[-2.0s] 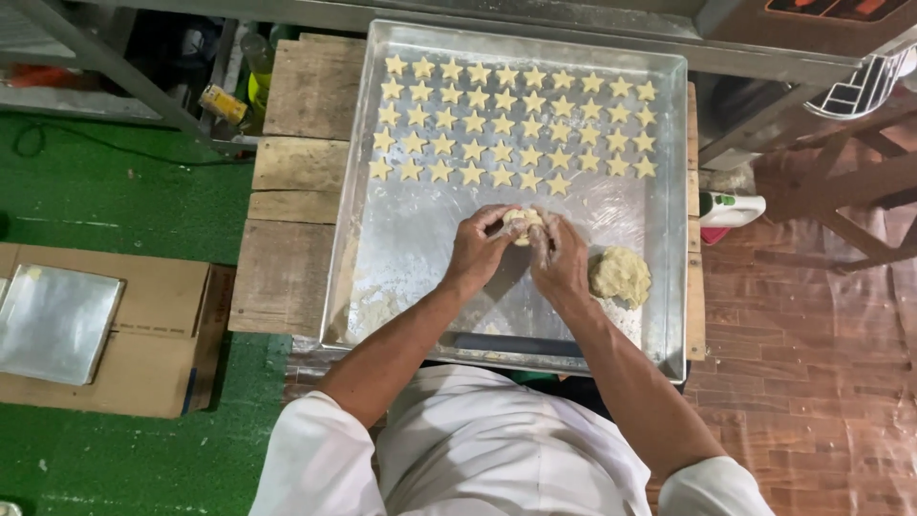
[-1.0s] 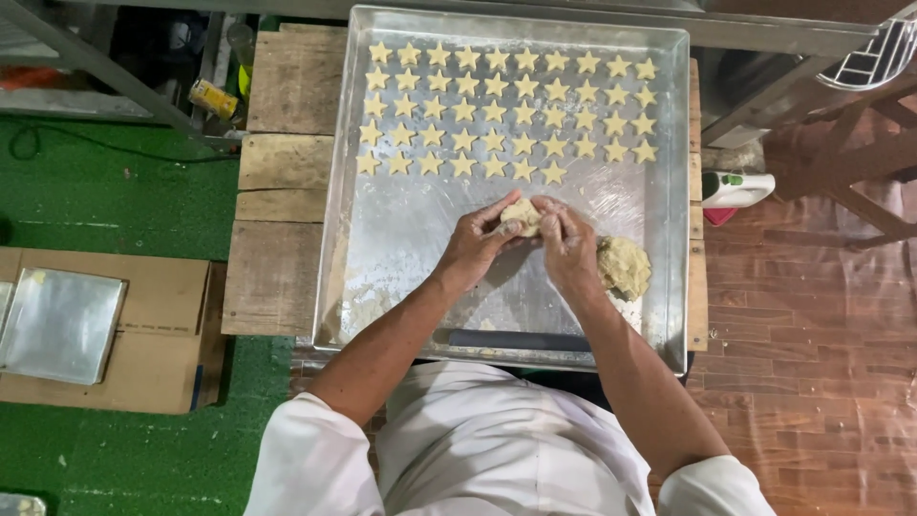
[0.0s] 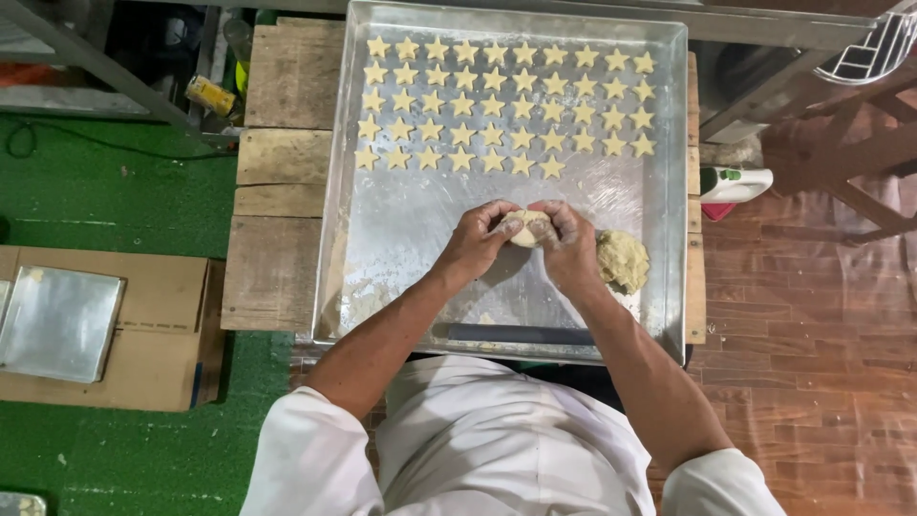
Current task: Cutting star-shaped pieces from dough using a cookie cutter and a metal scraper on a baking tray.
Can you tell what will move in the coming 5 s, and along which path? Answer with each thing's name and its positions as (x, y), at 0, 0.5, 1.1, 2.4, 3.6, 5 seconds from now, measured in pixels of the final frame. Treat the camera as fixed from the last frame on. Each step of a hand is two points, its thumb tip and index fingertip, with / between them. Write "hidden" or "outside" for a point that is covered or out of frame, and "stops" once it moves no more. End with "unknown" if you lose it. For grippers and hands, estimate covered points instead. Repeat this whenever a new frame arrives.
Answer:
left hand: (521, 223)/(526, 212) (521, 215)/(521, 200) (525, 227)/(519, 183) (504, 218)/(515, 192) (525, 236)/(513, 197) (504, 204)/(514, 202)
right hand: (532, 220)/(531, 209) (513, 232)/(530, 191) (550, 211)/(540, 189) (524, 225)/(534, 193) (550, 210)/(546, 198) (516, 250)/(528, 190)

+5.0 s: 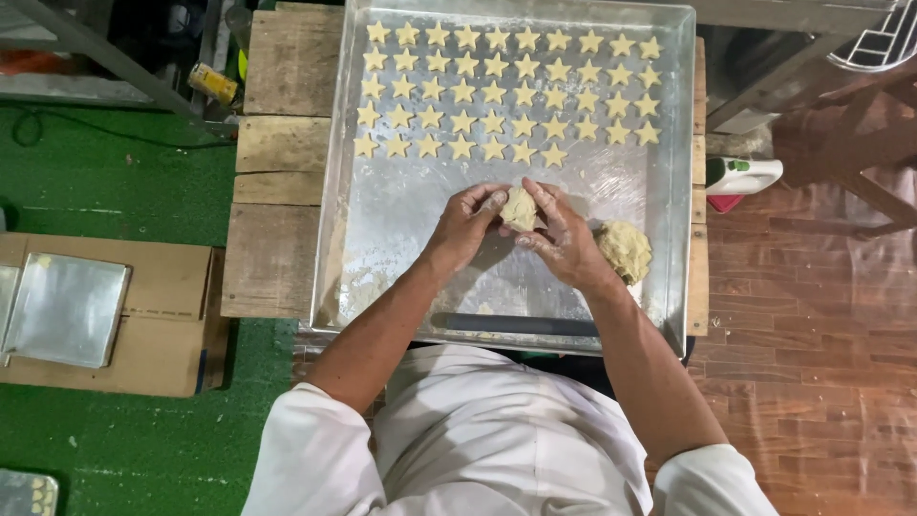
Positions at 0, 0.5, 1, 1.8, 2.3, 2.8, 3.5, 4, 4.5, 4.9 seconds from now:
small piece of pale dough: (519, 209) (531, 215) (525, 205) (525, 190) (522, 202) (524, 210) (524, 205) (519, 217) (529, 213) (479, 173)
left hand: (504, 193)/(515, 191) (514, 218)/(518, 216) (516, 207)/(523, 186) (507, 198)/(507, 165) (509, 198)/(517, 189) (519, 210)/(514, 188) (509, 204)/(517, 192) (518, 208)/(523, 195) (525, 221)/(520, 197) (474, 180)/(464, 157)
right hand: (516, 240)/(528, 179) (522, 237)/(541, 207) (521, 220)/(532, 191) (538, 208)/(548, 181) (525, 220)/(539, 185) (518, 225)/(536, 204) (535, 213)/(538, 187) (522, 218)/(526, 189) (539, 205)/(536, 200) (518, 213)/(515, 193)

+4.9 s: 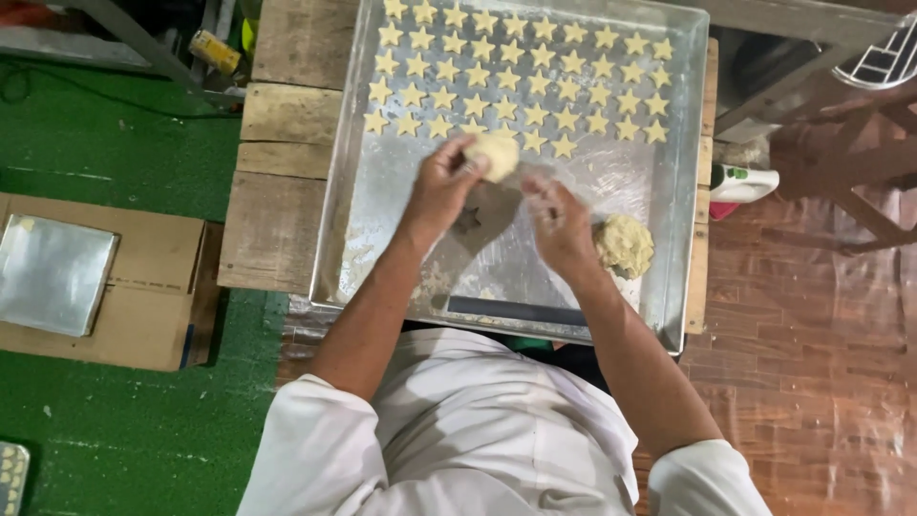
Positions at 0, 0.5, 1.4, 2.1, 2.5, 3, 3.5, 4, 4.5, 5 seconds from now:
small piece of pale dough: (493, 155) (425, 165) (493, 231) stops
dark gray rolling pin: (519, 311) (519, 311) (509, 274) (495, 237) (486, 230) (491, 214) (492, 224) (492, 240) (490, 213) (491, 224)
metal star cookie cutter: (468, 219) (458, 218) (375, 197) stops
left hand: (488, 162)/(478, 138) (411, 169)/(408, 147) (477, 269)/(491, 247) (470, 236)/(458, 226) (464, 211)/(444, 211) (447, 187)/(467, 145) (462, 207)/(464, 173) (469, 240)/(465, 203) (459, 193)/(470, 145) (471, 212)/(467, 178)
right hand: (528, 199)/(526, 179) (453, 219)/(453, 194) (556, 293)/(554, 274) (513, 256)/(512, 232) (514, 206)/(516, 172) (527, 174)/(527, 129) (521, 189)/(526, 149) (523, 216)/(524, 182) (526, 179)/(528, 133) (520, 195)/(526, 152)

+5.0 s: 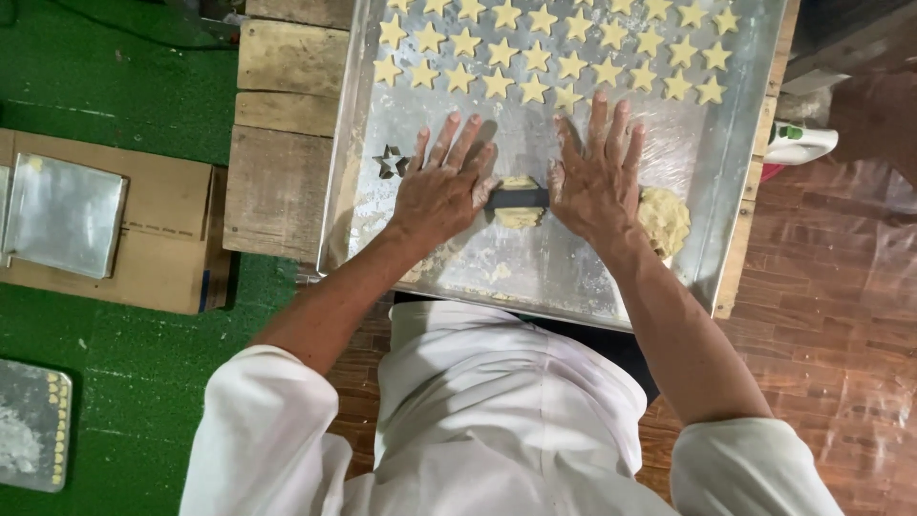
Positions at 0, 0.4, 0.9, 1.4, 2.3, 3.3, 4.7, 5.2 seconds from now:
dark gray rolling pin: (516, 198) (518, 214) (518, 222) (517, 177) (514, 234) (516, 220) (539, 183) (517, 183)
left hand: (495, 183)/(492, 143) (495, 213)/(493, 169) (501, 223)/(492, 176) (487, 125)/(494, 76) (495, 243)/(494, 192) (498, 211)/(492, 159) (460, 185)/(461, 184) (446, 169)/(439, 167)
right hand: (551, 166)/(562, 116) (551, 190)/(561, 148) (557, 199)/(563, 156) (561, 123)/(576, 71) (549, 226)/(565, 186) (547, 197)/(555, 149) (597, 225)/(604, 200) (581, 214)/(583, 190)

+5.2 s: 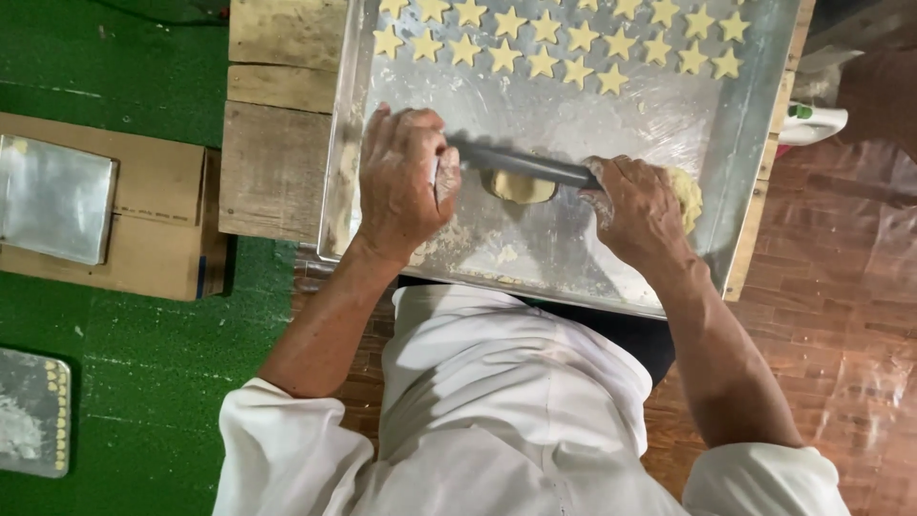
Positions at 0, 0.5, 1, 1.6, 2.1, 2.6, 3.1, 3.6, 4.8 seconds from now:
dark gray rolling pin: (524, 165) (522, 186) (517, 160) (519, 185) (521, 193) (517, 191) (518, 184) (521, 200) (523, 164)
left hand: (451, 151)/(444, 148) (480, 161)/(483, 127) (470, 111)/(492, 59) (488, 163)/(489, 113) (489, 166)/(490, 126) (486, 158)/(489, 119) (493, 156)/(484, 108) (493, 180)/(487, 140) (496, 142)/(494, 95)
right hand: (589, 196)/(592, 172) (556, 190)/(563, 146) (560, 115)/(573, 62) (557, 160)/(567, 118) (558, 181)/(570, 140) (559, 168)/(568, 128) (558, 163)/(569, 117) (557, 185)/(575, 143) (568, 124)/(585, 72)

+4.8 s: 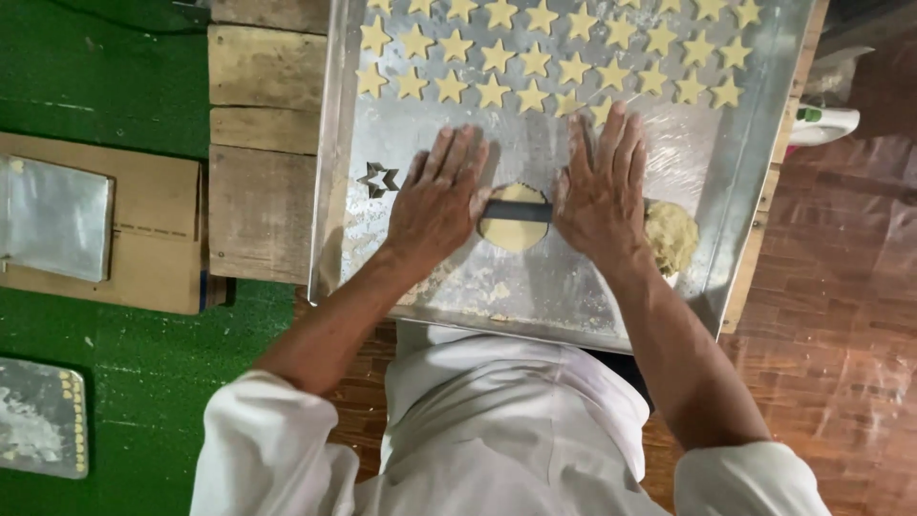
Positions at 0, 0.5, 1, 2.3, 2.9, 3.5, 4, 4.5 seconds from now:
dark gray rolling pin: (516, 211) (517, 205) (521, 201) (518, 220) (520, 190) (513, 223) (513, 244) (642, 179)
left hand: (488, 188)/(485, 142) (485, 182)/(483, 128) (489, 168)/(493, 114) (492, 202)/(488, 152) (479, 125)/(488, 73) (485, 203)/(478, 154) (489, 251)/(483, 202) (506, 184)/(502, 152)
right hand: (563, 169)/(580, 117) (554, 160)/(574, 106) (568, 152)/(583, 90) (556, 185)/(570, 135) (564, 126)/(581, 78) (544, 200)/(558, 150) (540, 247)/(561, 197) (659, 251)/(682, 230)

